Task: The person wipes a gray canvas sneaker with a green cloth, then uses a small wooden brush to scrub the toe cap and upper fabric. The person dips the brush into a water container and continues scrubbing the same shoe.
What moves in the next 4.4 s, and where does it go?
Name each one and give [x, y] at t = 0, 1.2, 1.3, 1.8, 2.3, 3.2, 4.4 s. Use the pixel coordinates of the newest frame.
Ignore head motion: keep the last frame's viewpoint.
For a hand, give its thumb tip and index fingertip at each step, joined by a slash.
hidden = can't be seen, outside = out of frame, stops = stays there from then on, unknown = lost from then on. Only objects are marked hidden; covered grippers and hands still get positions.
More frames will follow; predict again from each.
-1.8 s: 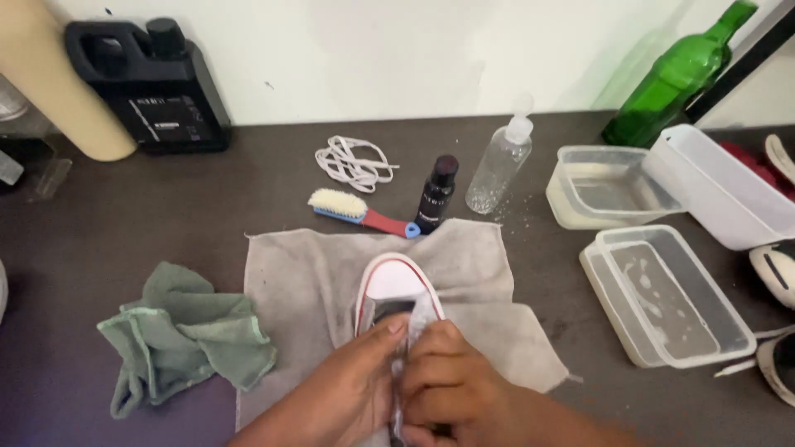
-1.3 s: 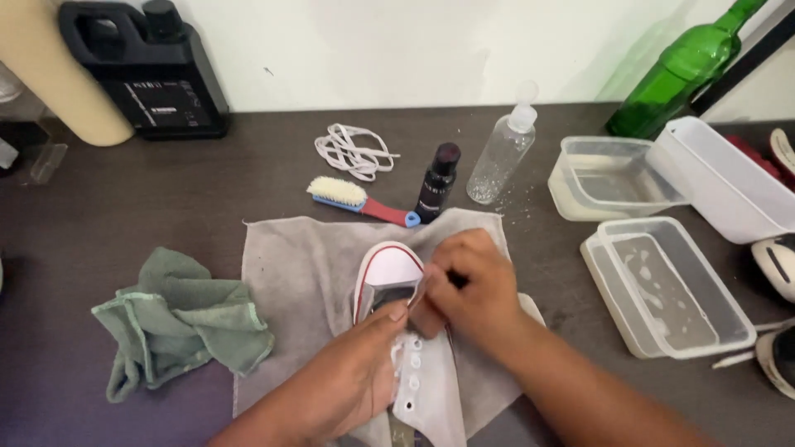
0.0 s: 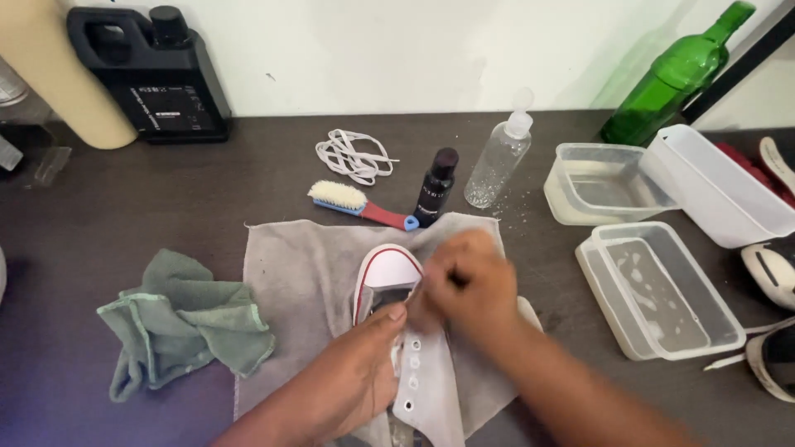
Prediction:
small brown wooden brush: [430, 309] [425, 333] [422, 348] [425, 339] [413, 416] [423, 341] [433, 302]
left hand: [404, 311]/[445, 310] [403, 309]/[445, 301] [407, 309]/[437, 315] [404, 307]/[438, 319] [403, 312]/[420, 325] [409, 313]/[444, 308] [406, 307]/[452, 298]
right hand: [422, 285]/[427, 291] [424, 294]/[427, 300] [418, 303]/[425, 313] [423, 308]/[421, 300] [410, 350]/[411, 333] [417, 296]/[424, 306] [425, 288]/[432, 291]

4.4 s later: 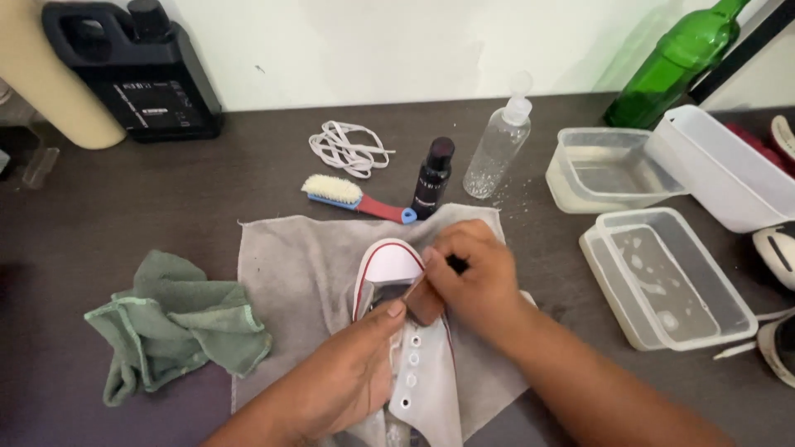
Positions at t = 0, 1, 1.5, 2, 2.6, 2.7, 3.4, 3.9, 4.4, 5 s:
small brown wooden brush: [430, 297] [417, 355] [426, 310] [420, 426] [435, 412] [443, 388] [444, 322] [456, 420] [448, 344] [443, 348]
left hand: [401, 305]/[448, 293] [398, 302]/[450, 298] [401, 305]/[440, 307] [398, 304]/[438, 312] [401, 306]/[435, 307] [404, 310]/[432, 315] [407, 314]/[442, 309] [408, 315]/[436, 313] [410, 316]/[439, 324] [412, 317]/[448, 313]
right hand: [421, 283]/[429, 285] [416, 302]/[422, 312] [426, 296]/[431, 303] [410, 346]/[411, 335] [419, 328]/[422, 337] [423, 334]/[432, 340] [437, 288]/[440, 306] [433, 356]/[444, 365] [441, 301]/[452, 313] [442, 304]/[453, 315]

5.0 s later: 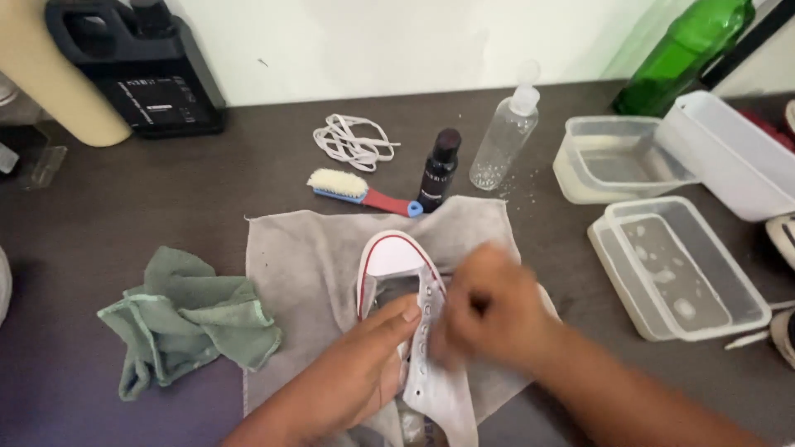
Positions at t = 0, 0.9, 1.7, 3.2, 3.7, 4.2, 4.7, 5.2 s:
small brown wooden brush: [452, 341] [454, 326] [471, 373] [474, 394] [463, 317] [471, 320] [504, 268] [497, 287]
unlaced gray canvas sneaker: [412, 341] [413, 343] [415, 340] [416, 344] [417, 346] [420, 344] [419, 346] [421, 359]
left hand: [420, 312]/[456, 307] [422, 316]/[454, 306] [421, 317]/[446, 304] [417, 319]/[455, 307] [424, 319]/[457, 313] [425, 326]/[457, 303] [425, 324]/[461, 309] [431, 325]/[438, 302]
right hand: [450, 298]/[461, 309] [454, 285]/[468, 302] [453, 314]/[470, 323] [457, 325]/[468, 339] [468, 279]/[478, 289] [470, 285]/[476, 297] [519, 235]/[518, 246] [502, 229]/[518, 253]

